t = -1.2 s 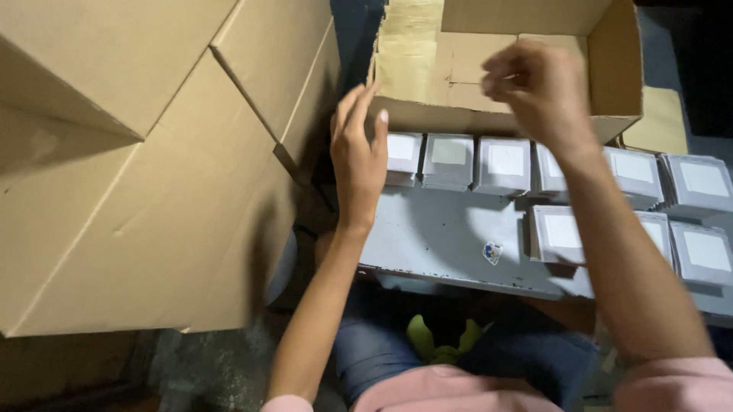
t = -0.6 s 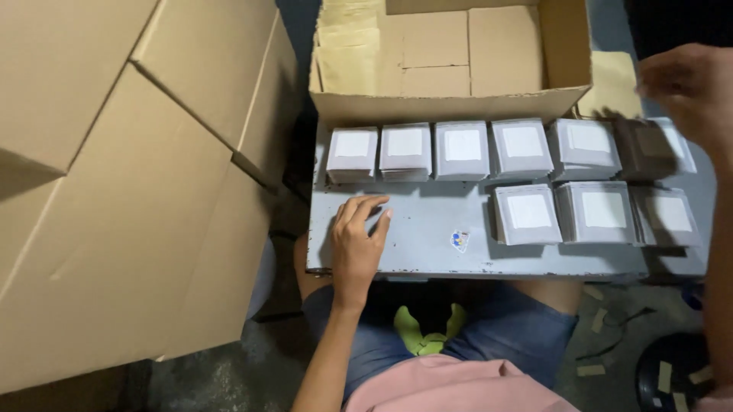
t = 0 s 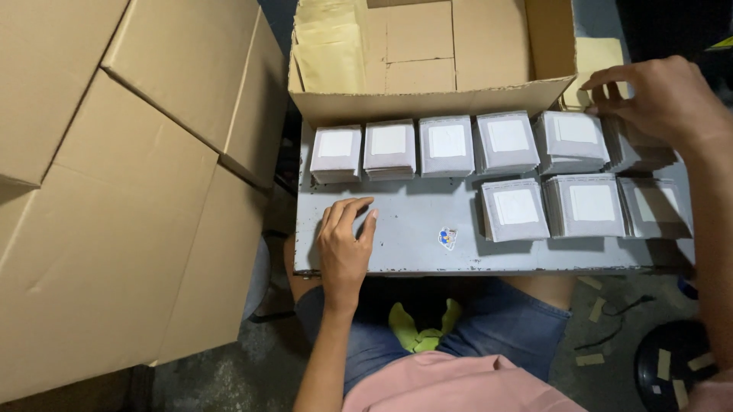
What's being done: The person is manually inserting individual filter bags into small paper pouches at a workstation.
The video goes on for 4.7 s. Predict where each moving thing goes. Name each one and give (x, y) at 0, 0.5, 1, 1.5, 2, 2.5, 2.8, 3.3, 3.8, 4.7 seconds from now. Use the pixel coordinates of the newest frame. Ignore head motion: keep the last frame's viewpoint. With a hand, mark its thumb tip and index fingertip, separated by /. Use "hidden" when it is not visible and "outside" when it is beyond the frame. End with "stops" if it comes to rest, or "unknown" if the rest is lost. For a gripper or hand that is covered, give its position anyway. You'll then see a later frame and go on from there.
tan paper pouch: (598, 69) (640, 36) (428, 200) (388, 216) (391, 223) (412, 236) (410, 246) (383, 214) (380, 215) (378, 218)
left hand: (373, 214)/(371, 202) (373, 215)/(369, 202) (369, 235)/(374, 207) (350, 212)/(350, 227) (368, 226)/(364, 230) (344, 215)/(366, 219) (371, 238)/(359, 200) (344, 218)/(335, 208) (336, 216)/(330, 210) (335, 216)/(329, 212)
right hand: (592, 109)/(592, 82) (678, 59)/(680, 35) (468, 206)/(486, 156) (419, 224)/(433, 186) (405, 239)/(413, 232) (406, 238)/(418, 231) (412, 236)/(416, 226) (417, 223)/(421, 219) (417, 224)/(428, 203) (415, 226)/(423, 203)

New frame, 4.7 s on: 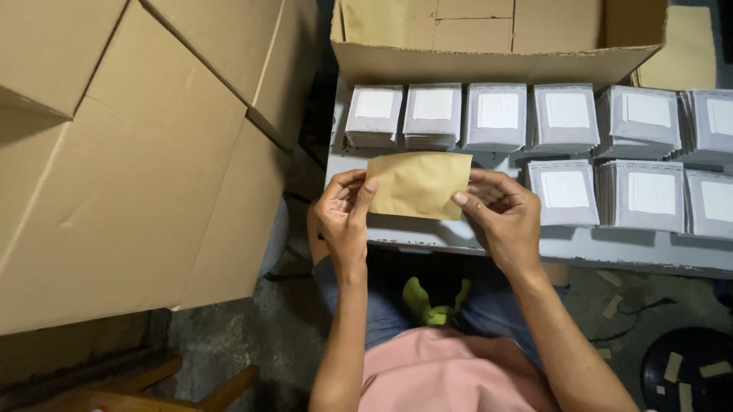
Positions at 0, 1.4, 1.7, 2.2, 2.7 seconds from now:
tan paper pouch: (418, 185) (424, 195) (421, 194) (388, 192) (376, 190)
left hand: (375, 178)/(368, 174) (377, 180)/(379, 178) (369, 183)/(373, 180) (397, 208)/(360, 161) (376, 200)/(340, 166)
right hand: (458, 197)/(469, 173) (469, 188)/(448, 188) (467, 191)/(446, 196) (417, 244)/(410, 216) (440, 231)/(438, 222)

